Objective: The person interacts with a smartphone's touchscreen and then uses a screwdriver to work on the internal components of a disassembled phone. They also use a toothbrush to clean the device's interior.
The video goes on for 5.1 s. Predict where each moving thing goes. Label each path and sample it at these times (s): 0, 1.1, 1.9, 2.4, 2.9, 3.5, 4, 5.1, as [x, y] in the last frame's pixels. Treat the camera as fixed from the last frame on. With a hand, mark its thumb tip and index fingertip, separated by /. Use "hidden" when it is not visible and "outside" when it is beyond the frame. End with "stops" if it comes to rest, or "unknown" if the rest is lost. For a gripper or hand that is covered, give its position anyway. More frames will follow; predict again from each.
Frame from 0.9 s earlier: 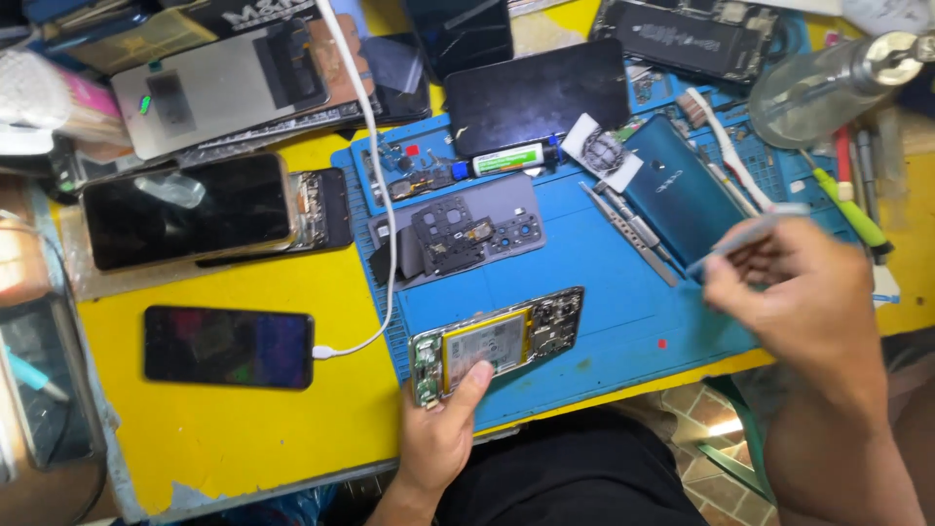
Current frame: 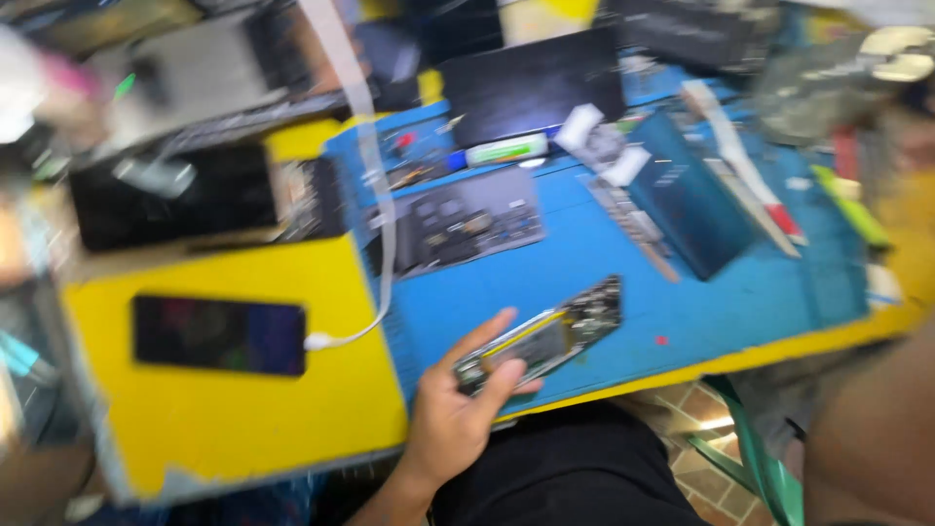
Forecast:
silver precision craft knife: hidden [531, 423] [524, 429] [548, 434] [541, 445] [536, 444] stops
left hand: [518, 366]/[514, 314] [506, 378]/[508, 326] [503, 379]/[504, 327] [510, 384]/[504, 340] stops
right hand: [882, 200]/[866, 184] [492, 412]/[484, 395] [491, 418]/[485, 392] [527, 422]/[520, 408] [519, 432]/[513, 422] [514, 429]/[511, 421] [511, 435]/[507, 428] [508, 433]/[506, 427]

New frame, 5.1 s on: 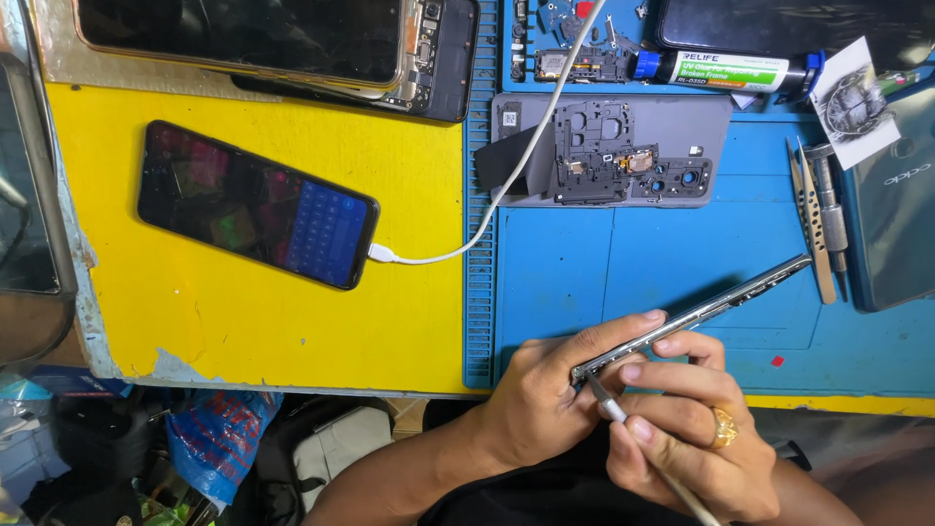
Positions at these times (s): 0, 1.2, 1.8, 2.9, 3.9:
disassembled phone with yellow-edged battery: [691, 319] [678, 298] [675, 302] [678, 304] [626, 320]
silver precision craft knife: [656, 459] [683, 435] [691, 405] [701, 403] outside
left hand: [636, 373]/[646, 319] [623, 356]/[639, 294] [635, 357]/[647, 287] [641, 361]/[649, 290] [597, 340]/[599, 286]
right hand: [621, 430]/[630, 427] [614, 388]/[624, 384] [622, 370]/[631, 359] [624, 373]/[633, 359] [882, 295]/[889, 252]

